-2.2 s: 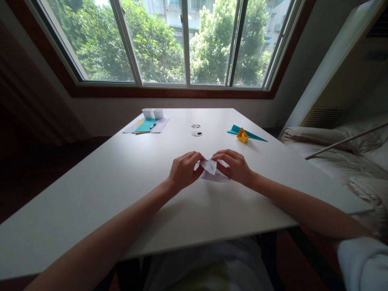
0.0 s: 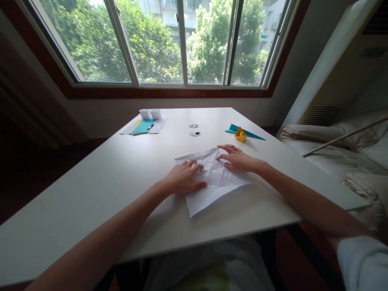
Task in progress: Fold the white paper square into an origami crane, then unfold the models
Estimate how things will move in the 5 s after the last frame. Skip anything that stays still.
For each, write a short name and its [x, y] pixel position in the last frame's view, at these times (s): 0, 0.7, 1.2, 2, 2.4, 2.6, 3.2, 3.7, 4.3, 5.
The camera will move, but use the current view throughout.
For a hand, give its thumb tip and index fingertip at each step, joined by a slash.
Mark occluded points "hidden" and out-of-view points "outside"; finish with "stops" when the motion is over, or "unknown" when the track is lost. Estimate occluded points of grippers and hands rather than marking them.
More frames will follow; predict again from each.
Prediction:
white origami paper: [211, 175] [192, 169] [181, 163] [170, 159] stops
yellow origami paper: [241, 135] [241, 136] [238, 139] [200, 155] [203, 158] [204, 159] [215, 157] [210, 167] [202, 161] [190, 154]
left hand: [206, 184]/[204, 168] [190, 177]/[194, 166] [187, 171]/[185, 159] [202, 161]/[198, 150] [202, 165]/[202, 151] [197, 164]/[201, 151] [204, 170]/[206, 158] [211, 170]/[211, 163] [206, 160]/[205, 170] [193, 147]/[194, 153]
right hand: [226, 165]/[217, 161] [243, 144]/[243, 136] [245, 144]/[243, 143] [212, 162]/[210, 159] [212, 160]/[211, 160] [210, 164]/[213, 163] [223, 142]/[223, 144] [213, 155]/[213, 155] [206, 172]/[206, 169] [211, 178]/[208, 179]

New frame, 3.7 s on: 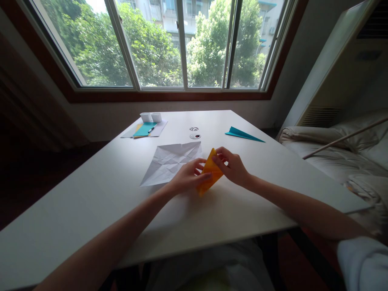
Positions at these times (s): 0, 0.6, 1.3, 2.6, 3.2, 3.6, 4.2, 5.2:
yellow origami paper: [210, 171] [203, 165] [191, 159] [207, 162] [208, 170] [207, 167] [204, 161] [201, 150]
left hand: [212, 174]/[212, 167] [206, 164]/[205, 173] [193, 152]/[195, 157] [202, 166]/[204, 163] [198, 171]/[202, 173] [197, 169]/[198, 171] [198, 167]/[207, 158] [189, 158]/[191, 155]
right hand: [213, 159]/[213, 159] [206, 176]/[206, 173] [211, 182]/[208, 183] [217, 160]/[214, 152] [215, 154]/[215, 156] [218, 148]/[215, 155] [213, 163]/[209, 159] [217, 150]/[215, 153]

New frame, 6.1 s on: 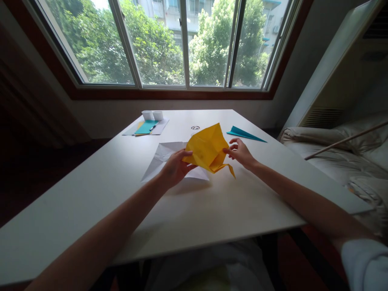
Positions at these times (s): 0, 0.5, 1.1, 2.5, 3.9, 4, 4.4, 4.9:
white origami paper: [165, 160] [165, 160] [165, 160] [165, 160] [204, 156] [200, 151] [188, 146] hidden
yellow origami paper: [207, 149] [206, 149] [205, 147] [178, 156] [173, 166] [171, 163] [162, 162] [157, 164]
teal origami paper: [245, 133] [245, 133] [245, 133] [245, 133] [239, 135] [240, 134] [220, 130] [176, 146]
left hand: [194, 154]/[196, 148] [188, 151]/[193, 146] [185, 151]/[191, 145] [148, 163]/[147, 154] [192, 178]/[188, 160] [190, 174]/[185, 158] [182, 158]/[179, 154] [206, 165]/[204, 165]
right hand: [223, 149]/[228, 145] [223, 162]/[217, 157] [220, 161]/[215, 160] [209, 143]/[204, 145] [246, 137]/[245, 139] [247, 139]/[248, 141] [227, 138]/[229, 135] [204, 161]/[203, 161]

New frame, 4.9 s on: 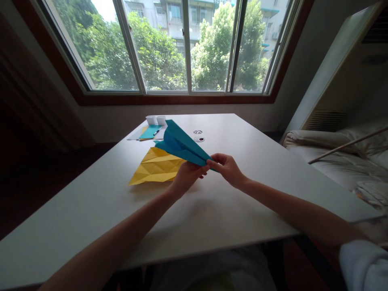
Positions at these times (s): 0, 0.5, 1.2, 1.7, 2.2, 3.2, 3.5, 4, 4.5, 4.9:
teal origami paper: [182, 145] [197, 143] [196, 139] [191, 137] [197, 140] [174, 164] [176, 166] [178, 167] stops
left hand: [211, 167]/[208, 167] [206, 162]/[206, 158] [202, 157]/[197, 150] [193, 157]/[186, 148] [180, 150]/[172, 144] [150, 184]/[155, 179] [168, 179]/[157, 184] [179, 170]/[176, 164] [183, 180]/[177, 163] [185, 182]/[175, 162]
right hand: [208, 163]/[207, 163] [211, 162]/[212, 155] [211, 159]/[210, 155] [219, 153]/[220, 150] [216, 162]/[217, 144] [194, 175]/[189, 173] [191, 175]/[193, 176] [190, 182]/[185, 164] [187, 173]/[189, 166] [182, 165]/[181, 156]

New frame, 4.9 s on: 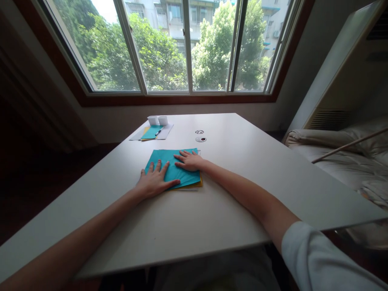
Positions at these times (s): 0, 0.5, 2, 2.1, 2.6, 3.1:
white origami paper: [190, 190] [190, 190] [148, 151] [145, 153] [130, 176] [131, 179]
yellow origami paper: [195, 185] [195, 185] [103, 131] [102, 112] [168, 157] [127, 151]
teal origami paper: [173, 167] [173, 167] [151, 118] [148, 107] [152, 133] [154, 151]
right hand: [174, 164]/[174, 155] [172, 176]/[168, 161] [178, 120]/[175, 124] [173, 113]/[170, 118] [136, 174]/[141, 165] [137, 183]/[149, 161]

